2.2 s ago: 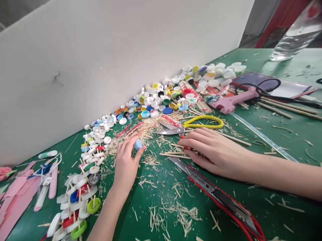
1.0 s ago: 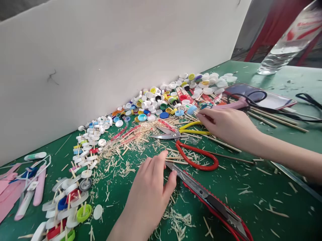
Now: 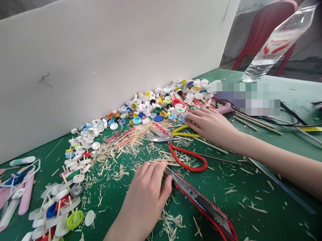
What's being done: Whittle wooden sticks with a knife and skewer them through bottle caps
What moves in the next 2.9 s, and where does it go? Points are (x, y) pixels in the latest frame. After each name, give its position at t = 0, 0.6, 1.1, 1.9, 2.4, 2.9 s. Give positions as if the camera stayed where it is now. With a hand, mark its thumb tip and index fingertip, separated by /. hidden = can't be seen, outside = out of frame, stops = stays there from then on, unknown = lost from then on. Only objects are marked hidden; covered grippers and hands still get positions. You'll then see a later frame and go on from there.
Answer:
light blue bottle cap: (183, 118) (178, 113) (177, 120) stops
red and black utility knife: (201, 203) (201, 203) (201, 203) (201, 203) (197, 195) (185, 185)
short wooden stick: (172, 164) (172, 164) (172, 164) (172, 164) (166, 161) (155, 154)
left hand: (169, 176)/(170, 166) (168, 176)/(170, 166) (169, 176)/(171, 167) (111, 145)/(110, 144) (154, 161)/(154, 159) (141, 163)/(150, 160)
right hand: (186, 122)/(186, 121) (185, 122)/(179, 116) (184, 125)/(176, 117) (178, 167)/(188, 171) (180, 189)/(186, 182) (187, 185)/(183, 186)

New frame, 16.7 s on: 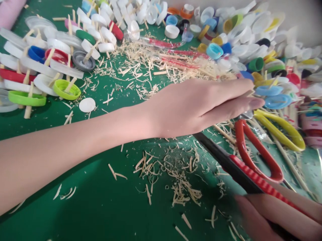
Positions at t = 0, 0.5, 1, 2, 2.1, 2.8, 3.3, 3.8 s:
red and black utility knife: hidden hidden (245, 164) (241, 170) (242, 173) (232, 173) (234, 168) (238, 166)

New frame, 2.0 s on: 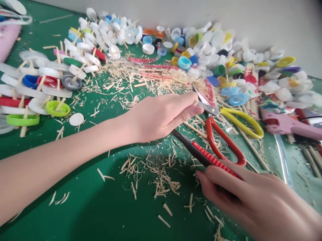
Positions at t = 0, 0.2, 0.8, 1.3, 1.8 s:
right hand: (202, 183)/(213, 191) (205, 187)/(215, 194) (196, 181)/(207, 190) (199, 180)/(205, 183) (202, 179)/(209, 184)

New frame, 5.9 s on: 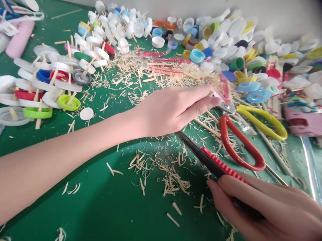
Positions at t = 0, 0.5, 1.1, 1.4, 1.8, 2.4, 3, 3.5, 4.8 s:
red and black utility knife: (217, 163) (221, 160) (215, 157) (215, 165) (211, 165) (216, 161) (222, 158) (224, 160) (215, 166)
left hand: (222, 100)/(204, 110) (226, 100)/(200, 112) (223, 100)/(198, 113) (221, 102)/(197, 115) (217, 100)/(206, 110) (220, 103)/(203, 114) (222, 97)/(200, 113) (223, 103)/(198, 116) (220, 103)/(197, 115)

